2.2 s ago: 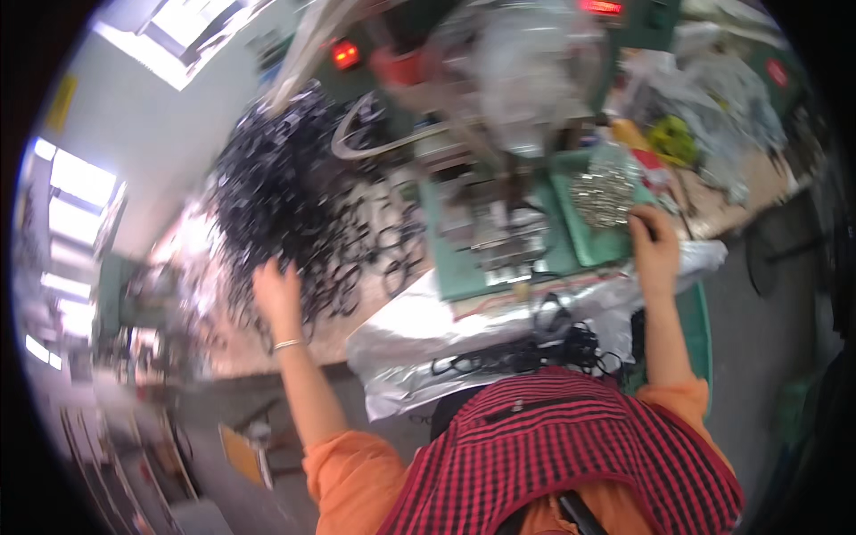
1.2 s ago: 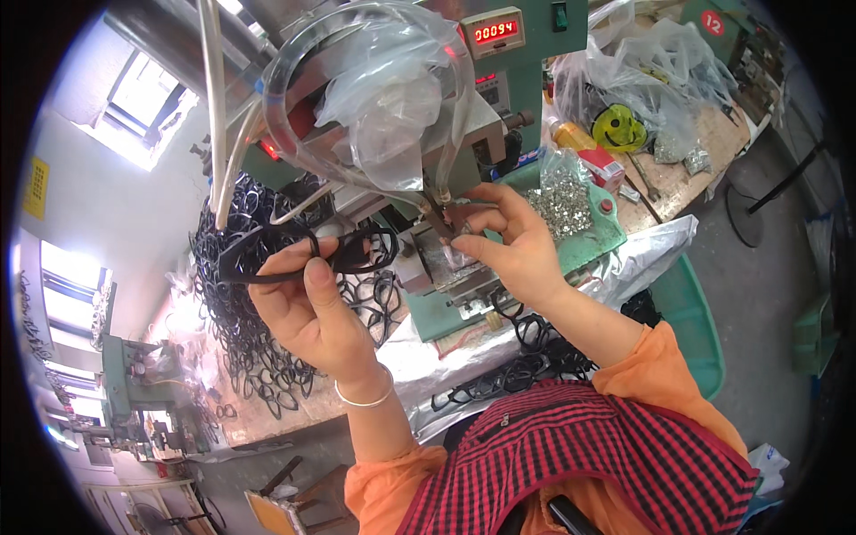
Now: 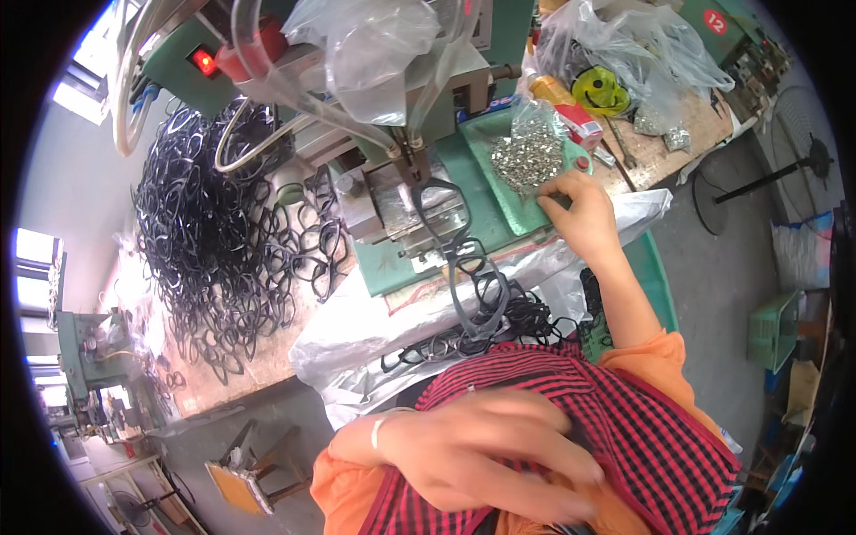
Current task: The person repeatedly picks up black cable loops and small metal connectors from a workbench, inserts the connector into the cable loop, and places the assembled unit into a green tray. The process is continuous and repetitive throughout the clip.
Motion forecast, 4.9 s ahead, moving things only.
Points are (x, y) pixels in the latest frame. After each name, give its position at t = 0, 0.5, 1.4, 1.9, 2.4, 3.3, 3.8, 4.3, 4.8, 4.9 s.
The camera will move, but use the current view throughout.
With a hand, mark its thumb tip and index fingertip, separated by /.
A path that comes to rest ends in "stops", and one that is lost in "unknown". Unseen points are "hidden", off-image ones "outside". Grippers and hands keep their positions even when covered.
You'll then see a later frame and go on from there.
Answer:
black eyeglass frame: hidden hidden (280, 247) (398, 245) (239, 205) (459, 253) stops
small black block: hidden hidden hidden (382, 228) (399, 229) (422, 230) hidden hidden hidden hidden
left hand: (524, 476)/(564, 495) (270, 320)/(267, 303) (273, 252)/(273, 249) (414, 267)/(411, 262) (223, 229)/(216, 214) (449, 268)/(450, 264) (217, 307)/(203, 295) (292, 233)/(288, 225) (283, 255)/(284, 254) (284, 260)/(285, 259)
right hand: (549, 198)/(549, 191) (548, 180)/(548, 174) (430, 183)/(434, 132) (461, 192)/(449, 139) (415, 195)/(408, 179) (536, 203)/(542, 197) (547, 182)/(547, 174) (587, 201)/(588, 194) (435, 168)/(442, 129) (433, 175)/(441, 135)

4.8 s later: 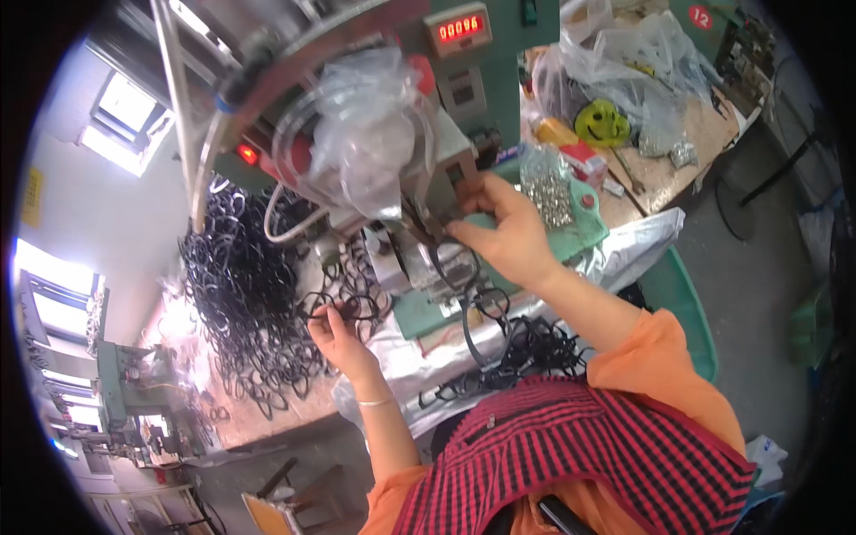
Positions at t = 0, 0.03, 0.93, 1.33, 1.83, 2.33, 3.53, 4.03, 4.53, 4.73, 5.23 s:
black eyeglass frame: (337, 308) (337, 311) (297, 313) (290, 252) (307, 297) (297, 253) (472, 298) stops
small black block: hidden hidden hidden hidden (336, 287) (330, 248) (442, 283) (425, 308) (326, 327) hidden hidden
left hand: (326, 306)/(326, 305) (327, 310)/(328, 310) (284, 330)/(272, 306) (290, 273)/(275, 260) (295, 311)/(285, 297) (299, 269)/(278, 258) (466, 307)/(464, 309) (448, 331)/(449, 321) (341, 323)/(330, 311) (350, 315)/(344, 308) (323, 311)/(320, 310)
right hand: (450, 227)/(453, 192) (449, 233)/(453, 196) (531, 209)/(531, 189) (548, 236)/(549, 231) (444, 243)/(445, 210) (437, 251)/(439, 190) (506, 179)/(498, 131) (485, 145)/(467, 102) (529, 171)/(527, 142) (558, 239)/(558, 233) (552, 232)/(554, 222)

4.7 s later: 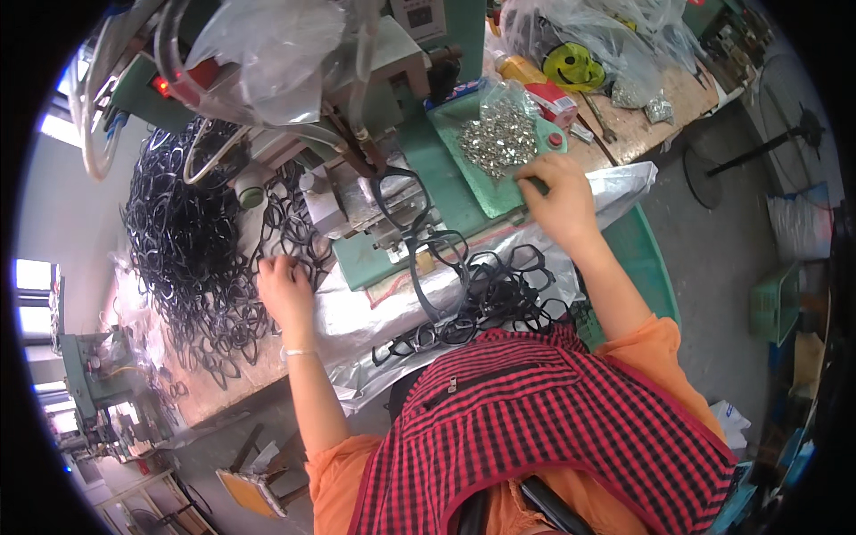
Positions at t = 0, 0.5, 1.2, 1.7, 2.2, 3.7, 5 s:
black eyeglass frame: hidden (275, 291) (267, 255) (210, 192) (223, 191) (427, 234) (427, 234)
small black block: hidden hidden hidden (250, 188) (259, 185) (391, 268) hidden
left hand: (294, 264)/(288, 257) (266, 262)/(263, 261) (263, 251)/(257, 245) (221, 230)/(187, 223) (228, 223)/(192, 217) (427, 306)/(420, 287) (251, 258)/(248, 262)
right hand: (522, 179)/(522, 173) (515, 171)/(518, 161) (419, 170)/(418, 135) (380, 178)/(393, 121) (376, 186)/(397, 110) (515, 149)/(516, 141) (408, 153)/(414, 127)

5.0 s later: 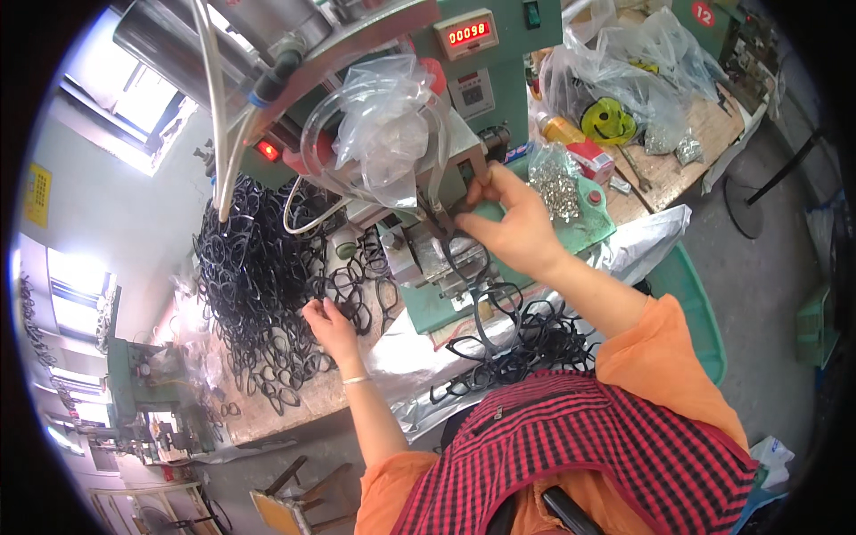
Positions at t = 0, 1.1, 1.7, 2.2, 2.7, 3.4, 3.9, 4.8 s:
black eyeglass frame: (334, 312) (481, 291) (475, 293) (475, 293) (475, 293) hidden hidden hidden
black eyeglass frame: hidden hidden hidden (349, 316) (343, 306) (306, 247) (480, 290) (480, 292)
small black block: hidden (456, 278) (361, 363) hidden hidden (333, 251) (454, 279) hidden
left hand: (322, 305)/(318, 309) (477, 301)/(478, 302) (389, 382)/(378, 376) (347, 323)/(341, 322) (329, 297)/(325, 295) (286, 268)/(282, 259) (477, 303)/(478, 303) (337, 289)/(340, 273)
right hand: (466, 223)/(469, 200) (563, 219)/(560, 205) (565, 219)/(561, 207) (570, 221)/(570, 213) (500, 230)/(501, 203) (446, 243)/(447, 189) (572, 218)/(570, 202) (556, 210)/(552, 201)

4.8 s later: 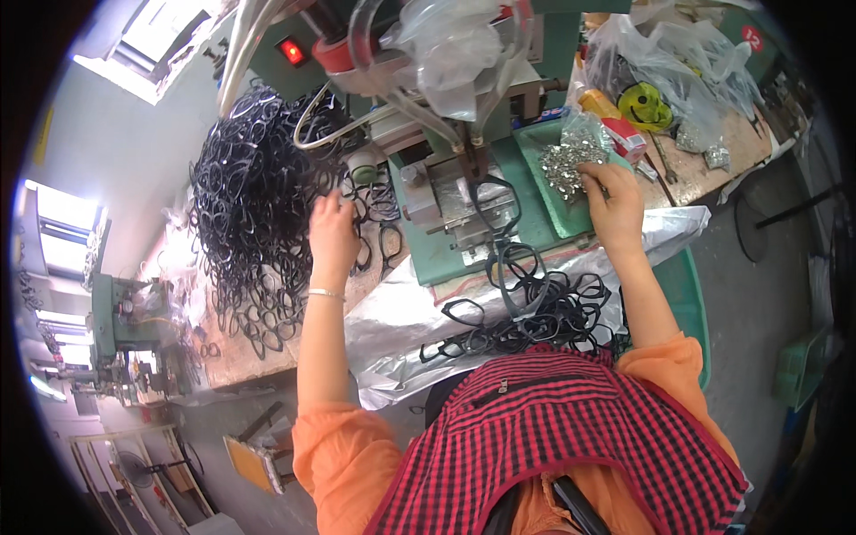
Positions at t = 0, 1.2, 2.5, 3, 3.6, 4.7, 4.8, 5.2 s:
black eyeglass frame: hidden (305, 220) (511, 245) (511, 245) (511, 245) hidden hidden hidden
black eyeglass frame: hidden hidden hidden hidden (350, 239) (504, 247) (498, 244) (533, 235)
small black block: hidden (357, 203) hidden hidden hidden (483, 223) (480, 225) (271, 333)
left hand: (342, 223)/(349, 206) (315, 212)/(301, 199) (332, 252)/(323, 245) (305, 226)/(303, 220) (351, 231)/(350, 230) (496, 259)/(508, 251) (491, 261)/(505, 252) (283, 310)/(272, 304)
right hand: (591, 180)/(588, 170) (485, 179)/(489, 129) (603, 189)/(603, 182) (636, 213)/(638, 204) (492, 177)/(502, 137) (585, 204)/(588, 198) (578, 199)/(581, 195) (607, 193)/(607, 183)

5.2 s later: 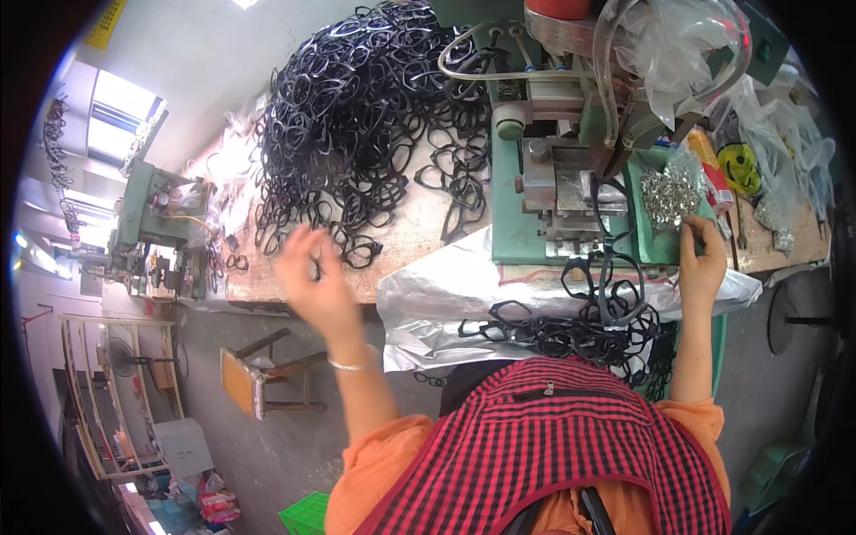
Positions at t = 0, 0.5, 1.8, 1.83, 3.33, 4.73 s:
black eyeglass frame: hidden hidden (419, 111) (425, 105) (631, 219) hidden
small black block: (314, 267) hidden (509, 116) (515, 112) hidden (553, 258)
left hand: (335, 247)/(325, 237) (395, 219)/(386, 215) (479, 111)/(461, 79) (484, 108)/(467, 75) (369, 196)/(368, 186) (535, 183)/(544, 166)
right hand: (685, 229)/(687, 219) (683, 226)/(685, 216) (593, 175)/(610, 138) (597, 176)/(613, 139) (680, 198)/(681, 185) (621, 204)/(627, 157)

